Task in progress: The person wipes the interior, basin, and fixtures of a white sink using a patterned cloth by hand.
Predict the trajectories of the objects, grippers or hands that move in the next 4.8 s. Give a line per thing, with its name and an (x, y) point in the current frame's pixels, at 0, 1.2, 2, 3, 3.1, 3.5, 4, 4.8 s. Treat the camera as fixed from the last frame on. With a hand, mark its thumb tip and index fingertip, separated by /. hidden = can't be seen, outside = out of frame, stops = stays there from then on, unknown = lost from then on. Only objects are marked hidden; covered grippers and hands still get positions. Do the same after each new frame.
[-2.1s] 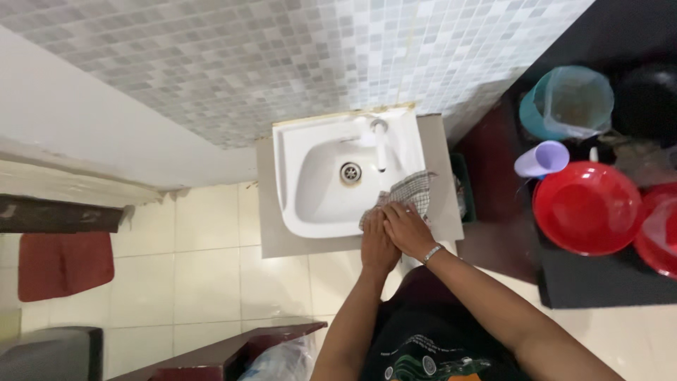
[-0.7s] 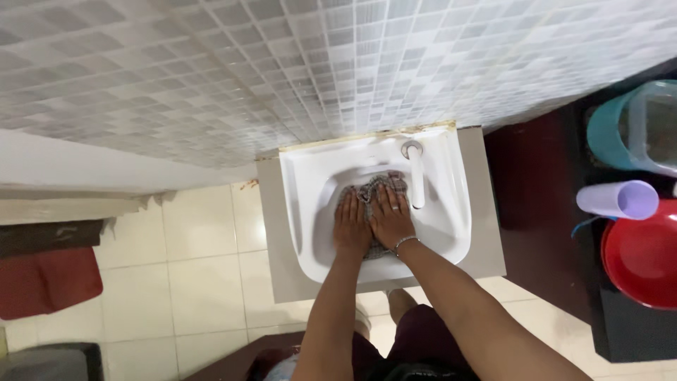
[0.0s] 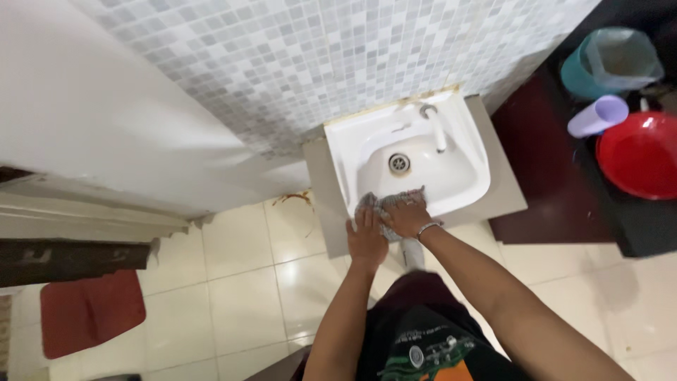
plaid cloth: (391, 208) (350, 147) (351, 192) (378, 139) (366, 145) (355, 184) (366, 211) (397, 176)
left hand: (381, 232)/(375, 207) (324, 210)/(311, 193) (304, 218)/(300, 197) (312, 177)/(310, 155) (314, 182)/(316, 165) (320, 205)/(326, 191) (332, 226)/(337, 210) (366, 216)/(351, 200)
right hand: (383, 218)/(384, 205) (332, 163)/(344, 135) (344, 209)/(350, 195) (386, 127)/(409, 141) (370, 132)/(400, 142) (350, 189)/(369, 173) (360, 216)/(370, 208) (381, 179)/(400, 158)

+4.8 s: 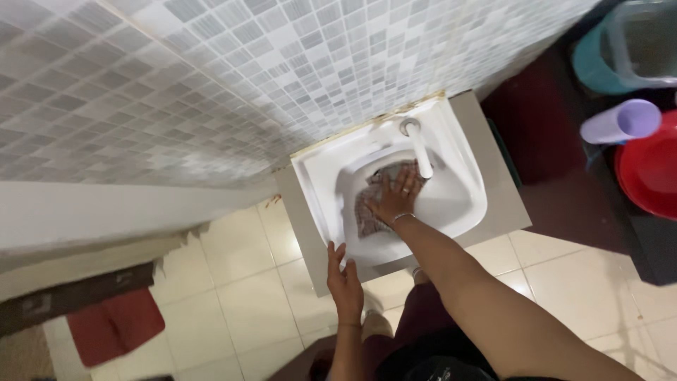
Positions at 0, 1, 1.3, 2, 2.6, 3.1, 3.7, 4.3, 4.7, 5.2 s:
plaid cloth: (385, 196) (434, 246) (464, 233) (458, 138) (453, 137) (455, 207) (412, 203) (382, 188) (369, 231) (335, 231)
left hand: (348, 262)/(331, 242) (412, 312)/(391, 291) (402, 308)/(381, 288) (401, 234)/(379, 221) (405, 249)/(384, 233) (361, 307)/(343, 288) (346, 286)/(328, 269) (319, 259)/(305, 246) (294, 254)/(289, 239) (250, 263)/(251, 248)
right hand: (367, 201)/(388, 173) (436, 260)/(434, 226) (468, 226)/(481, 189) (460, 107)/(469, 77) (446, 160)/(441, 128) (426, 230)/(424, 225) (394, 213)/(407, 183) (362, 200)/(369, 178) (345, 244)/(353, 223) (314, 242)/(310, 210)

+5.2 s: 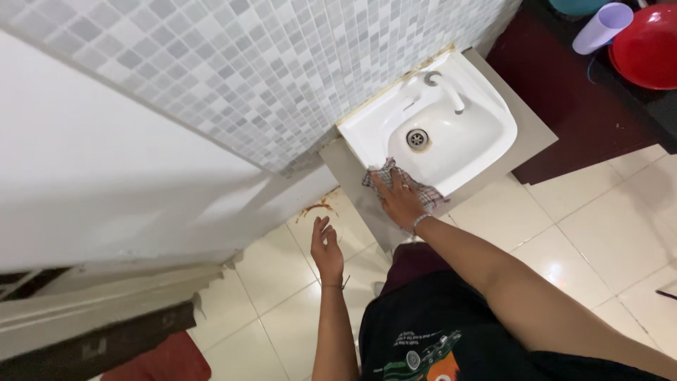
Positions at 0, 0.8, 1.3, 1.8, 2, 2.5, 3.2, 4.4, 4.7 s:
plaid cloth: (400, 185) (382, 159) (405, 206) (380, 151) (387, 132) (407, 117) (393, 183) (444, 148) (425, 164)
left hand: (330, 230)/(327, 218) (347, 207)/(346, 196) (336, 201)/(340, 192) (329, 190)/(332, 181) (335, 182)/(339, 176) (347, 191)/(348, 189) (353, 221)/(358, 217) (436, 173)/(435, 169) (431, 172)/(430, 162)
right hand: (382, 201)/(373, 171) (368, 170)/(368, 141) (397, 209)/(397, 197) (367, 146)/(386, 129) (388, 120)/(411, 104) (407, 105)/(436, 122) (385, 195)/(404, 164) (433, 165)/(431, 139) (423, 197)/(408, 185)

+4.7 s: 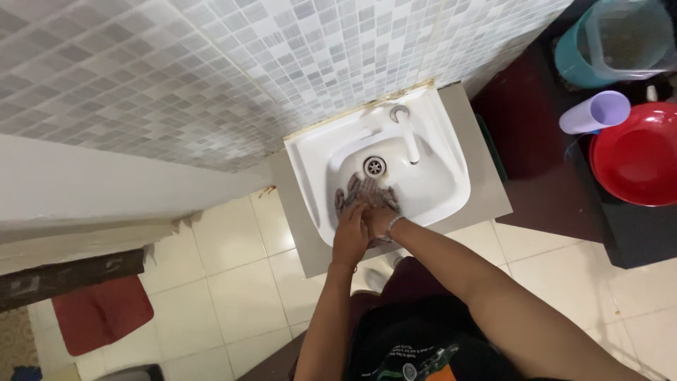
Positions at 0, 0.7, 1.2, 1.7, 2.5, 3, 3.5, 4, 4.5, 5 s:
plaid cloth: (366, 203) (410, 224) (452, 177) (441, 120) (447, 173) (398, 220) (405, 195) (379, 170) (392, 187) (374, 218)
left hand: (361, 221)/(364, 209) (395, 276)/(389, 255) (395, 242)/(389, 226) (429, 211)/(421, 197) (394, 283)/(392, 268) (381, 278)/(378, 261) (400, 219)/(391, 213) (375, 176)/(368, 160) (392, 189)/(378, 185) (368, 232)/(349, 215)
right hand: (359, 232)/(350, 215) (421, 243)/(426, 213) (446, 179)/(449, 145) (427, 118)/(429, 82) (435, 214)/(428, 200) (402, 223)/(405, 205) (403, 202)/(402, 182) (384, 186)/(373, 159) (398, 197)/(390, 184) (372, 237)/(364, 212)

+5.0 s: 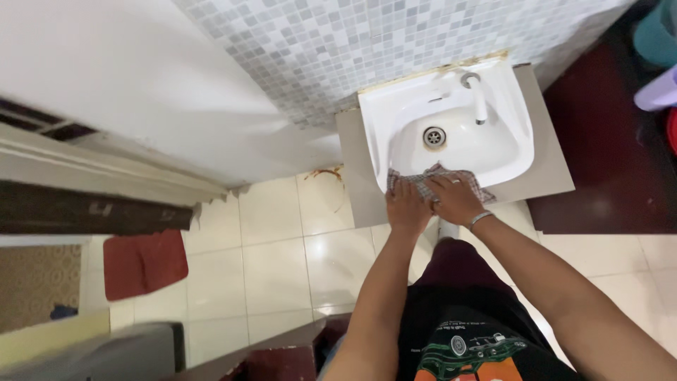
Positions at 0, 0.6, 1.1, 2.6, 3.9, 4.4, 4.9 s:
plaid cloth: (436, 186) (393, 177) (377, 126) (373, 144) (405, 110) (395, 114) (379, 140)
left hand: (429, 198)/(410, 182) (361, 208)/(343, 187) (336, 196)/(316, 182) (299, 190)/(286, 173) (405, 121)/(431, 106) (401, 123)/(419, 98) (385, 156)/(382, 127)
right hand: (431, 204)/(427, 180) (370, 191)/(381, 163) (357, 137)/(368, 109) (362, 153)/(363, 130) (493, 137)/(509, 117) (491, 127)/(506, 105) (490, 127)/(495, 98)

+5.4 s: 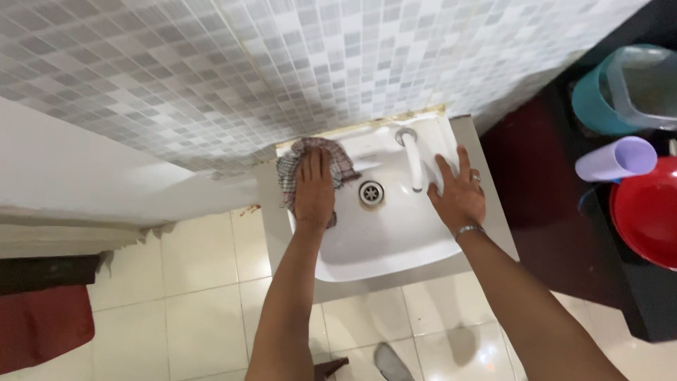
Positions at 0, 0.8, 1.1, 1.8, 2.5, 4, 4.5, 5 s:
plaid cloth: (315, 173) (316, 167) (305, 202) (310, 222) (308, 186) (299, 179) (308, 235) (310, 192)
left hand: (324, 177)/(323, 150) (327, 182)/(323, 150) (314, 224)/(302, 195) (315, 217)/(301, 187) (304, 182)/(296, 159) (284, 184)/(285, 153) (305, 238)/(297, 213) (320, 186)/(322, 160)

